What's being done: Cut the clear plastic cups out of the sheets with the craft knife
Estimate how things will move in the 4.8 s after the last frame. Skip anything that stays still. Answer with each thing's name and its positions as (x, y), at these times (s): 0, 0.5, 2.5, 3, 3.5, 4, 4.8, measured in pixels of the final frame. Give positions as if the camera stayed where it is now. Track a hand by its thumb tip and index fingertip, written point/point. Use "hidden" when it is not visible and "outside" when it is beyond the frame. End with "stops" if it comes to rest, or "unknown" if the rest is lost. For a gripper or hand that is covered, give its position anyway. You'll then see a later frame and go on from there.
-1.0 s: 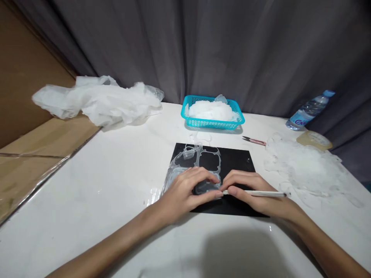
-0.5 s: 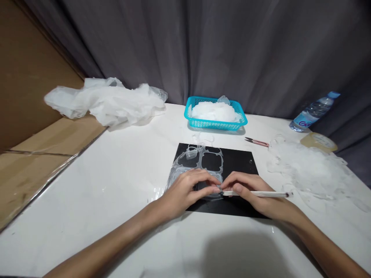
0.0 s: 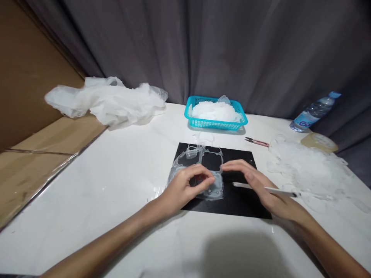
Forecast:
white craft knife: (267, 190) (240, 202) hidden hidden hidden (335, 148) (330, 155)
left hand: (215, 180)/(215, 184) (217, 182)/(219, 184) (210, 190)/(215, 191) stops
right hand: (244, 173)/(223, 173) (229, 182)/(223, 182) unknown

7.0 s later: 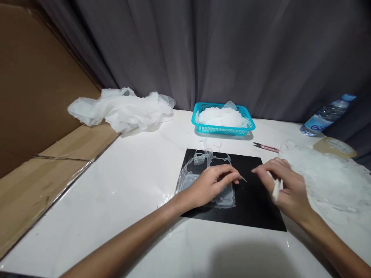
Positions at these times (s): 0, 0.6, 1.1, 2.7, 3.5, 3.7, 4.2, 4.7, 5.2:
white craft knife: (276, 188) (270, 207) (271, 191) (335, 161) (272, 191) (266, 202) (262, 211) (263, 231) (255, 213)
clear plastic molded sheet: (206, 169) (207, 171) (207, 171) (207, 178) (208, 173) stops
clear plastic cup: (223, 194) (223, 194) (223, 194) (223, 194) (223, 193) (223, 192) (224, 191) (224, 191) (223, 185)
left hand: (240, 173)/(244, 182) (244, 183)/(246, 195) (221, 150)/(230, 164) (207, 170)/(207, 184) (218, 195)/(229, 193) (217, 196)/(230, 197) (220, 205)/(229, 198) (222, 207)/(229, 197) (218, 200)/(221, 197)
right hand: (257, 171)/(253, 176) (250, 186)/(243, 177) (254, 175)/(258, 178) (315, 148)/(322, 149) (263, 185)/(240, 188) (236, 203)/(236, 204) (232, 208)/(232, 209) (233, 211)/(229, 211) (229, 197)/(224, 196)

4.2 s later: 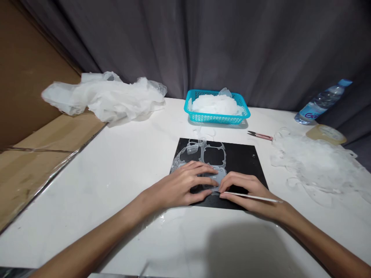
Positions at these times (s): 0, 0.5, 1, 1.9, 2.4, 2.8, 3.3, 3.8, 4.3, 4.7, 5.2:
white craft knife: (252, 197) (252, 215) (245, 199) (257, 137) (268, 139) (227, 171) (226, 179) (231, 170) (227, 189) (222, 191) (223, 191)
clear plastic molded sheet: (201, 163) (201, 163) (201, 162) (199, 155) (205, 172) (205, 172) (205, 172) (209, 167) (206, 155) stops
clear plastic cup: (214, 179) (214, 179) (213, 173) (220, 141) (208, 157) (196, 155) (201, 170) (195, 162) (207, 162) (209, 166) (206, 166)
clear plastic cup: hidden hidden hidden (202, 165) hidden hidden hidden (205, 158) stops
left hand: (211, 193)/(220, 186) (213, 195)/(220, 185) (208, 189)/(212, 185) (212, 193)/(208, 190) (214, 158)/(212, 159) (210, 156)/(205, 154) (213, 161)/(209, 165) (195, 145)/(195, 150) (202, 163)/(204, 160) (197, 169)/(202, 168) (202, 172)/(204, 158)
right hand: (223, 195)/(222, 196) (224, 198)/(220, 198) (220, 185)/(215, 184) (232, 133)/(227, 137) (248, 120)/(228, 130) (210, 165)/(212, 167) (215, 162)/(212, 164) (219, 158)/(218, 161) (217, 166)/(212, 161) (217, 167)/(212, 163) (219, 167)/(214, 165)

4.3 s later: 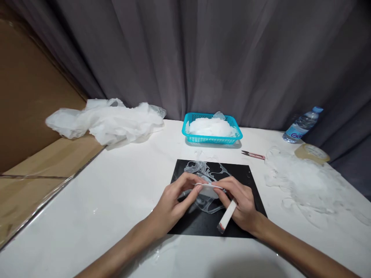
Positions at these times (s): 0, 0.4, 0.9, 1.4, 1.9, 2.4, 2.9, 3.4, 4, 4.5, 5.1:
white craft knife: (228, 215) (224, 217) (225, 218) (225, 215) (227, 214) (227, 213) (226, 210) (230, 217) (228, 217) (222, 217) (222, 202)
clear plastic cup: (208, 188) (210, 192) (208, 192) (210, 190) (211, 193) (211, 191) (208, 190) (213, 197) (206, 193) (204, 193) (197, 125)
left hand: (203, 188)/(205, 184) (198, 194)/(203, 193) (203, 197)/(205, 183) (202, 189)/(205, 190) (208, 191)/(210, 190) (207, 190)/(209, 191) (206, 191)/(206, 192) (212, 200)/(211, 198) (207, 192)/(205, 193) (204, 188)/(199, 192) (198, 130)/(198, 128)
right hand: (218, 190)/(212, 186) (217, 191)/(213, 188) (219, 191)/(214, 189) (220, 189)/(218, 188) (222, 189)/(220, 188) (221, 190)/(224, 191) (219, 191)/(223, 191) (220, 197)/(225, 198) (214, 203)/(221, 194) (212, 195)/(219, 199) (218, 184)/(222, 193)

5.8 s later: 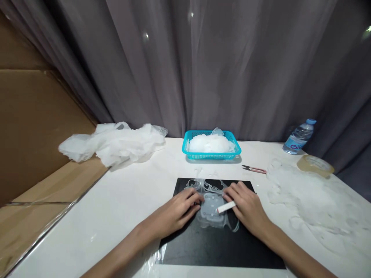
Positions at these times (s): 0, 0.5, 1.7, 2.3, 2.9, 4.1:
white craft knife: (227, 206) (259, 204) (249, 226) (254, 244) (251, 248) (249, 227)
clear plastic cup: (212, 208) (220, 208) (217, 210) (217, 212) (216, 211) (213, 203)
left hand: (200, 209)/(207, 206) (218, 226)/(226, 212) (214, 226)/(224, 218) (214, 227)/(225, 215) (215, 228)/(223, 214) (212, 216)/(205, 224)
right hand: (226, 195)/(223, 195) (253, 187)/(230, 209) (223, 226)/(224, 227) (228, 229)/(229, 236) (228, 227)/(225, 231) (226, 206)/(224, 207)

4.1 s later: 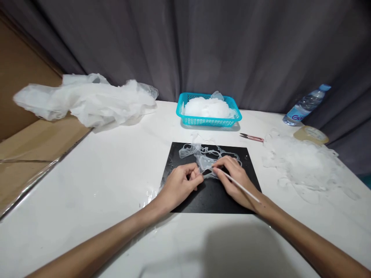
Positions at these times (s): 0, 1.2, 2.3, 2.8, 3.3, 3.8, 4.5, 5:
white craft knife: (238, 185) (262, 194) (228, 190) (225, 191) (222, 194) (234, 199) stops
clear plastic cup: (206, 163) (200, 170) (184, 159) (195, 171) (193, 174) (195, 171) (196, 165) (196, 168)
left hand: (202, 176)/(195, 183) (202, 172)/(203, 165) (187, 146)/(185, 153) (202, 161)/(197, 165) (206, 170)/(205, 170) (207, 173)/(202, 164) (207, 175)/(201, 158) (209, 176)/(202, 162)
right hand: (217, 167)/(215, 169) (234, 166)/(218, 158) (221, 176)/(227, 183) (212, 175)/(207, 160) (211, 175)/(207, 176) (217, 176)/(223, 176) (214, 179)/(212, 179) (214, 181)/(215, 183)

